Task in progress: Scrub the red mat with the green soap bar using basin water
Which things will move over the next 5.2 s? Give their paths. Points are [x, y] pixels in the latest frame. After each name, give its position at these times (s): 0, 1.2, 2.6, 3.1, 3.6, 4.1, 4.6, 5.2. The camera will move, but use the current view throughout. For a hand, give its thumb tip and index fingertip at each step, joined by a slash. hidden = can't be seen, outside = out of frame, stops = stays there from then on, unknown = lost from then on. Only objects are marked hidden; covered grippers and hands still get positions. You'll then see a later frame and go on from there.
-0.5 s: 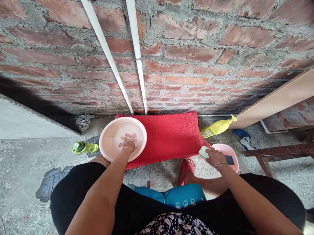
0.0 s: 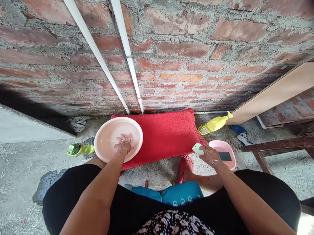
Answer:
pale green soap bar: [199, 149] [175, 143] [190, 153] [204, 154] [209, 153] [174, 144] [201, 141] [148, 141]
right hand: [201, 156]/[200, 149] [178, 149]/[176, 143] [194, 157]/[191, 150] [211, 159]/[205, 153] [214, 156]/[211, 154] [179, 150]/[176, 145] [203, 146]/[203, 142] [152, 146]/[148, 142]

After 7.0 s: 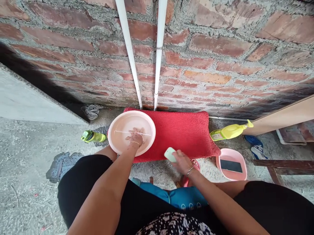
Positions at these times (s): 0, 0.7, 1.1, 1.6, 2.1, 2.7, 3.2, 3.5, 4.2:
pale green soap bar: [171, 155] [168, 156] [194, 154] [156, 151] [196, 147] [184, 157] [169, 162] [201, 163] [164, 135]
right hand: [174, 162]/[173, 155] [173, 164]/[170, 157] [195, 160]/[196, 154] [161, 158]/[159, 151] [198, 155]/[198, 148] [190, 163]/[185, 155] [173, 163]/[168, 162] [207, 166]/[199, 164] [164, 142]/[166, 134]

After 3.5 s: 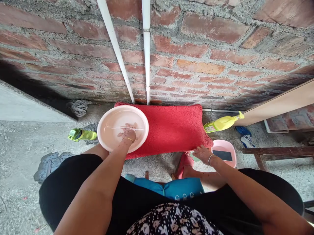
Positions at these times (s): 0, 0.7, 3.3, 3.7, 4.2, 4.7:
pale green soap bar: [194, 155] [158, 130] [172, 146] [170, 146] [172, 149] [172, 151]
left hand: [137, 137]/[135, 123] [135, 137]/[135, 124] [140, 137]/[143, 136] [136, 137]/[141, 135] [133, 142]/[137, 138] [139, 147]/[140, 140]
right hand: [200, 158]/[193, 156] [158, 137]/[159, 129] [176, 155]/[174, 146] [172, 155]/[171, 144] [176, 160]/[173, 147] [177, 162]/[172, 149]

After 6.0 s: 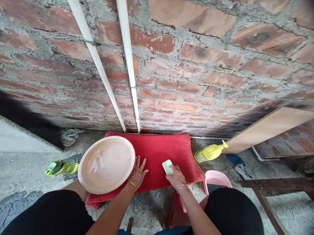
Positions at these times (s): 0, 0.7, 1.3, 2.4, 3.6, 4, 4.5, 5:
pale green soap bar: [168, 168] [141, 145] [180, 144] [186, 143] [140, 155] [179, 155] [137, 168] [137, 166]
right hand: [168, 175]/[169, 167] [142, 151]/[142, 145] [176, 148]/[180, 144] [184, 146]/[187, 143] [144, 161]/[142, 156] [180, 160]/[179, 154] [142, 172]/[137, 166] unknown

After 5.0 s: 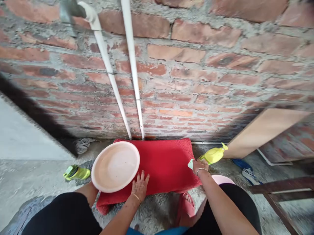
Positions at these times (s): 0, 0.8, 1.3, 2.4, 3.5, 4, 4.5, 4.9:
pale green soap bar: [142, 168] [143, 166] [196, 160] [186, 158] [194, 149] [159, 157] [196, 158] [168, 161]
left hand: [141, 185]/[148, 175] [141, 191]/[145, 176] [139, 193]/[145, 176] [146, 186]/[146, 170] stops

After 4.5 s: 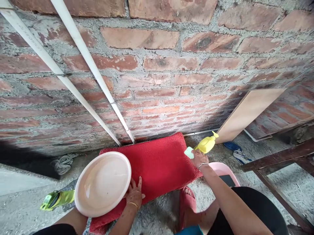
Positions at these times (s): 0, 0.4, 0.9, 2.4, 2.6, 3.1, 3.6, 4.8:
pale green soap bar: [189, 153] [161, 163] [201, 157] hidden [132, 151] [177, 138] [136, 155] [194, 151]
left hand: [141, 194]/[140, 177] [141, 193]/[140, 177] [145, 188]/[145, 174] [145, 201]/[142, 177] [145, 201]/[142, 177] [142, 201]/[142, 177] [143, 201]/[141, 178] [141, 197]/[141, 176]
right hand: [192, 159]/[191, 152] [168, 169]/[163, 163] [204, 165]/[203, 157] unknown

